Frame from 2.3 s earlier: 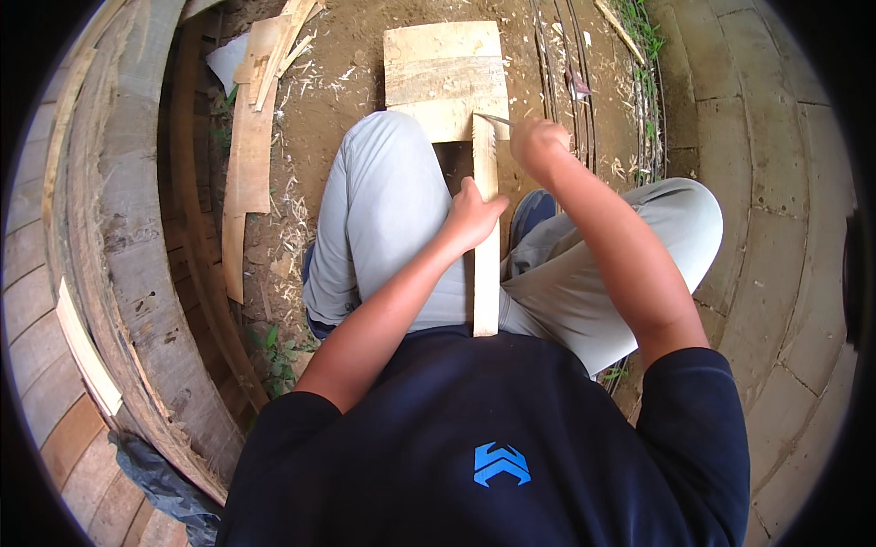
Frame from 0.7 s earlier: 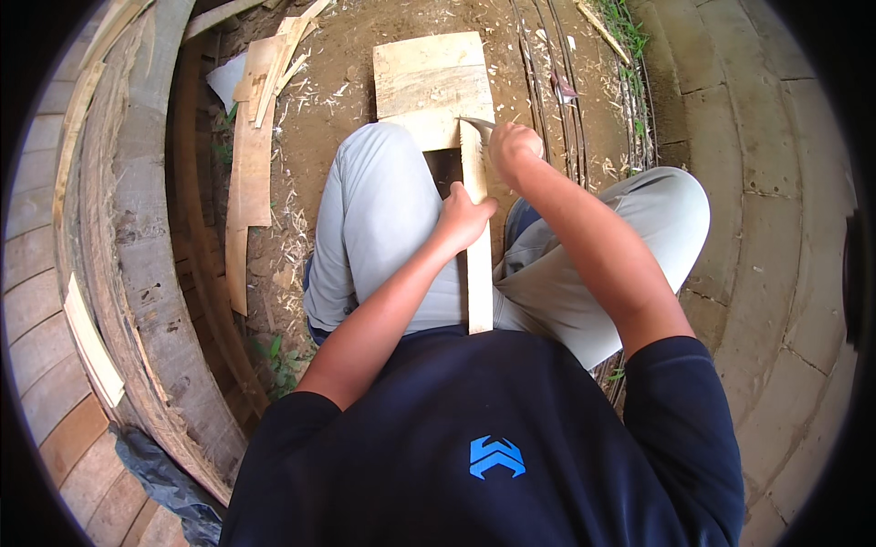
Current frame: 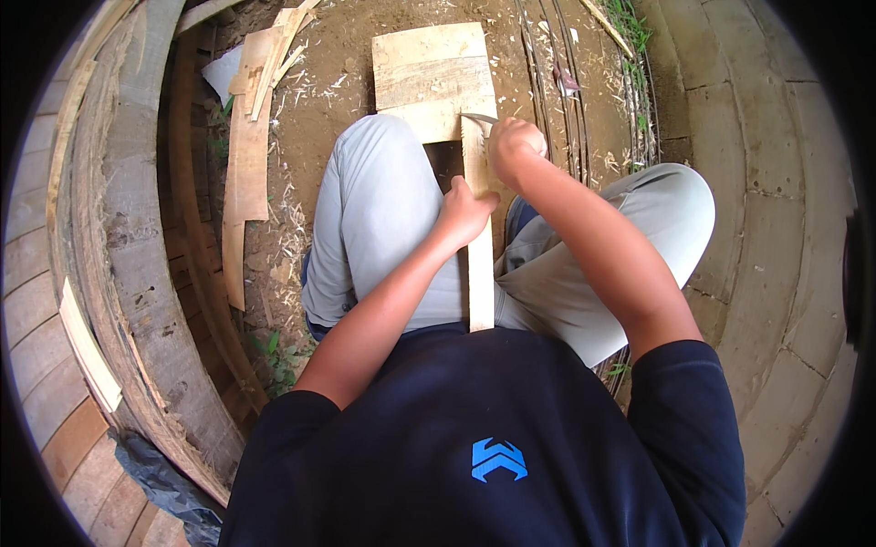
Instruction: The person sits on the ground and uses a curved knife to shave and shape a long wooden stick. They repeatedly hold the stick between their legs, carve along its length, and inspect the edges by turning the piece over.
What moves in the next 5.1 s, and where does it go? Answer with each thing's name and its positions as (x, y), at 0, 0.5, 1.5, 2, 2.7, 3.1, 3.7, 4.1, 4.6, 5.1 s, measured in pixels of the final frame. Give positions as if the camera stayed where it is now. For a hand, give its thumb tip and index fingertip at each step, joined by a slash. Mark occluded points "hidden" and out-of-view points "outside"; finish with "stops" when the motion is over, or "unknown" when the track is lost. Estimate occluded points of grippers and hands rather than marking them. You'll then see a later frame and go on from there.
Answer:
long pale wooden stick: (480, 227) (480, 228) (478, 225) (483, 232) (490, 231) (496, 231) (500, 231) (500, 230) (495, 221) (497, 223)
right hand: (520, 176)/(515, 142) (527, 161)/(520, 138) (512, 146)/(514, 133) (520, 167)/(516, 149) (510, 140)/(525, 151) (510, 146)/(523, 153) (514, 136)/(538, 149) (515, 146)/(532, 150) (504, 143)/(521, 157) (501, 135)/(521, 143)

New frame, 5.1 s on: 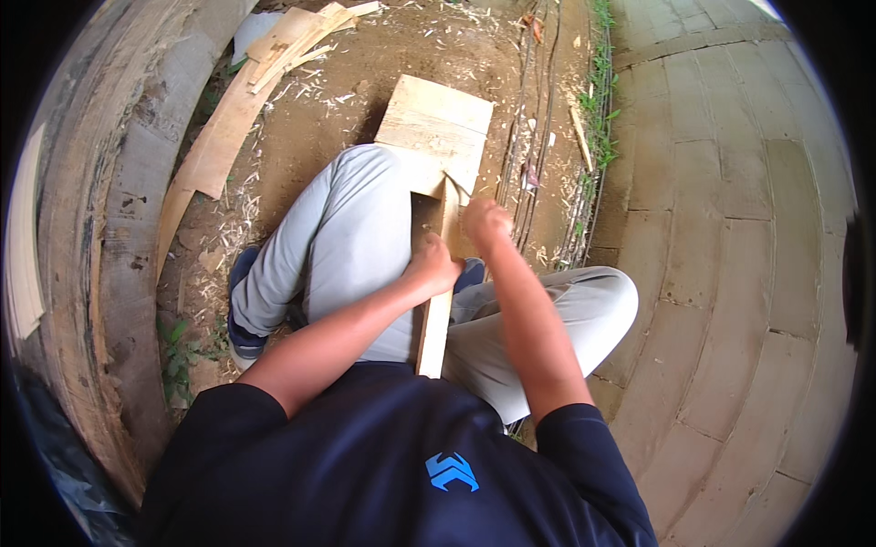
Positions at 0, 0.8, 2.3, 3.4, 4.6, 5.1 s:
left hand: (459, 261)/(430, 245) (461, 255)/(435, 248) (458, 260)/(435, 253) (455, 259)/(430, 250) (446, 246)/(427, 248) (441, 260)/(435, 261)
right hand: (467, 206)/(480, 217) (485, 203)/(497, 221) (472, 203)/(484, 223) (482, 204)/(489, 216) (487, 214)/(485, 210) (473, 212)/(477, 227)

